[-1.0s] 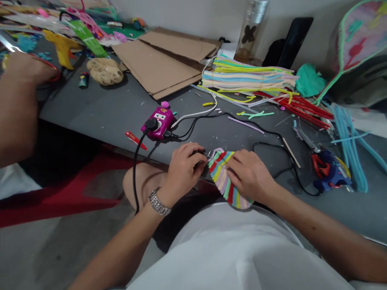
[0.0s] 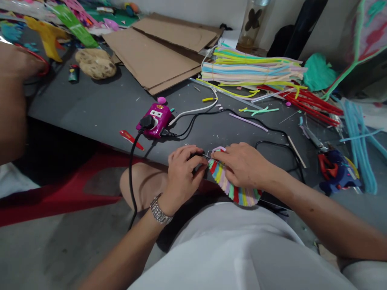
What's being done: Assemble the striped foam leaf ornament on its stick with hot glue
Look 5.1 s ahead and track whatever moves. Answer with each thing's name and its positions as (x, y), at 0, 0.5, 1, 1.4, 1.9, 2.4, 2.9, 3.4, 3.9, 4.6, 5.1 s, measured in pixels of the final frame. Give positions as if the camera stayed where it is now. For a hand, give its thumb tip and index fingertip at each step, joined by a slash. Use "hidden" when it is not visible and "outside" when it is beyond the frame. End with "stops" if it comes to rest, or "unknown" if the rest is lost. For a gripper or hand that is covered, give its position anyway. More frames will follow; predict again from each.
striped leaf ornament on its stick: (235, 183) (235, 182) (235, 180) (235, 179) (238, 175) (241, 172) (235, 175) stops
blue hot glue gun: (340, 169) (340, 169) (340, 169) (340, 169) (350, 174) outside (254, 161) (243, 154) (240, 153) stops
right hand: (227, 167)/(215, 159) (226, 165)/(216, 160) (226, 165)/(215, 159) (225, 165)/(214, 158) (341, 178)/(341, 189) (375, 184)/(363, 192) (247, 180)/(260, 192) (236, 169)/(247, 180) (234, 167)/(233, 175) (234, 169)/(237, 178) (235, 170)/(235, 177)

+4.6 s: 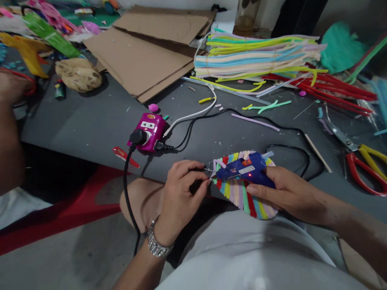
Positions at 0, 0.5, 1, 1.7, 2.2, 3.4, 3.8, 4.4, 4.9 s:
blue hot glue gun: (248, 168) (248, 170) (287, 155) (239, 134) (258, 133) (251, 169) (250, 168) (250, 166) (257, 163)
left hand: (205, 176)/(208, 179) (205, 177)/(207, 179) (202, 178)/(209, 174) (204, 168)/(212, 170) (205, 167)/(213, 168) (208, 167)/(216, 162) stops
right hand: (243, 188)/(247, 196) (244, 188)/(244, 194) (270, 187)/(281, 191) (221, 166)/(224, 155) (238, 164)/(239, 156) (250, 182)/(255, 193) (248, 181)/(263, 198) (247, 180)/(259, 195) (257, 180)/(270, 196)

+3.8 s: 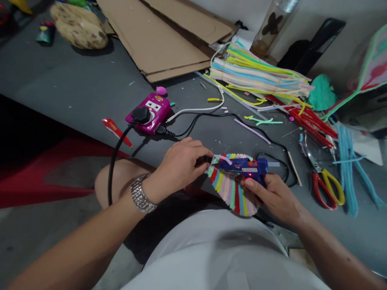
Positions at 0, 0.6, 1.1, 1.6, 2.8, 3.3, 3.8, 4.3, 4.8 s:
blue hot glue gun: (248, 168) (248, 166) (254, 165) (282, 158) (240, 176) (240, 176) (238, 176) stops
right hand: (243, 179)/(250, 198) (242, 179)/(247, 194) (251, 179)/(256, 197) (273, 176)/(267, 180) (241, 186)/(239, 176) stops

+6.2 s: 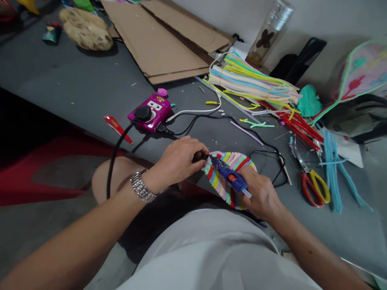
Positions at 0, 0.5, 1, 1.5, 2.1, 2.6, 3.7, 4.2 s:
striped leaf ornament on its stick: (228, 182) (228, 182) (228, 182) (229, 177) (231, 177) (233, 179) (233, 164) (233, 162)
blue hot glue gun: (230, 176) (231, 176) (237, 177) (328, 149) (304, 153) (298, 150) stops
short wooden stick: (285, 169) (285, 169) (285, 169) (285, 169) (285, 169) (291, 151) (217, 202) (217, 197)
left hand: (204, 160)/(207, 157) (204, 160)/(207, 157) (203, 160)/(206, 157) (206, 160)/(205, 157) (207, 160)/(205, 155) (206, 160)/(206, 158) (201, 171)/(203, 170) (199, 167)/(204, 170)
right hand: (236, 182)/(235, 180) (236, 181)/(233, 176) (239, 186)/(238, 180) (326, 147)/(314, 155) (292, 166)/(288, 168) (285, 154)/(287, 155) (213, 200)/(206, 193) (215, 195)/(206, 190)

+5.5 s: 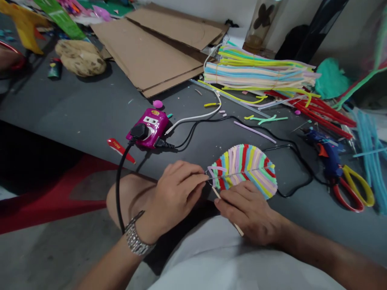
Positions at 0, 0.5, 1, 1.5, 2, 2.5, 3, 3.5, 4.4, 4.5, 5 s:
short wooden stick: (228, 211) (229, 211) (233, 213) (231, 209) (232, 205) (237, 200) (235, 191) (244, 181) (229, 171) stops
left hand: (202, 181)/(208, 178) (209, 176)/(215, 176) (210, 176)/(215, 176) (210, 176)/(215, 177) (211, 176)/(215, 178) (211, 176)/(214, 177) (211, 177)/(213, 179) (210, 176)/(213, 178) (207, 176)/(211, 179) stops
right hand: (226, 211)/(216, 205) (227, 213)/(215, 206) (231, 214)/(219, 208) (229, 210)/(219, 204) (228, 204)/(219, 201) (231, 198)/(221, 197) (226, 190)/(219, 192) (236, 182)/(227, 187) (222, 172)/(216, 179) stops

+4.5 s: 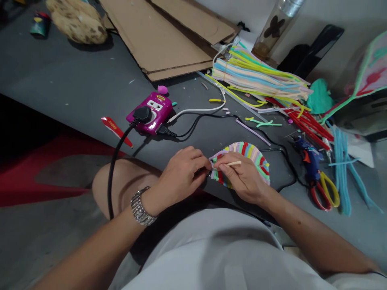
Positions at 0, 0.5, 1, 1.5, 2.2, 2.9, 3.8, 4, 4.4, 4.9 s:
striped leaf ornament on its stick: (242, 160) (243, 159) (243, 158) (244, 158) (242, 159) (235, 166) (241, 161) (242, 161) (239, 170) (237, 168)
short wooden stick: (228, 164) (230, 165) (231, 170) (229, 170) (233, 169) (242, 161) (223, 166) (222, 169) (257, 154) (233, 153)
left hand: (207, 169)/(210, 172) (206, 168)/(212, 172) (205, 168)/(211, 173) (205, 171)/(211, 172) (207, 179)/(213, 173) stops
right hand: (221, 165)/(215, 171) (222, 166)/(217, 172) (223, 170)/(219, 176) (222, 170)/(219, 177) (224, 169)/(220, 176) (238, 156)/(231, 168) (221, 165)/(215, 168) (221, 167)/(214, 170) (247, 157)/(230, 155) (227, 153)/(221, 160)

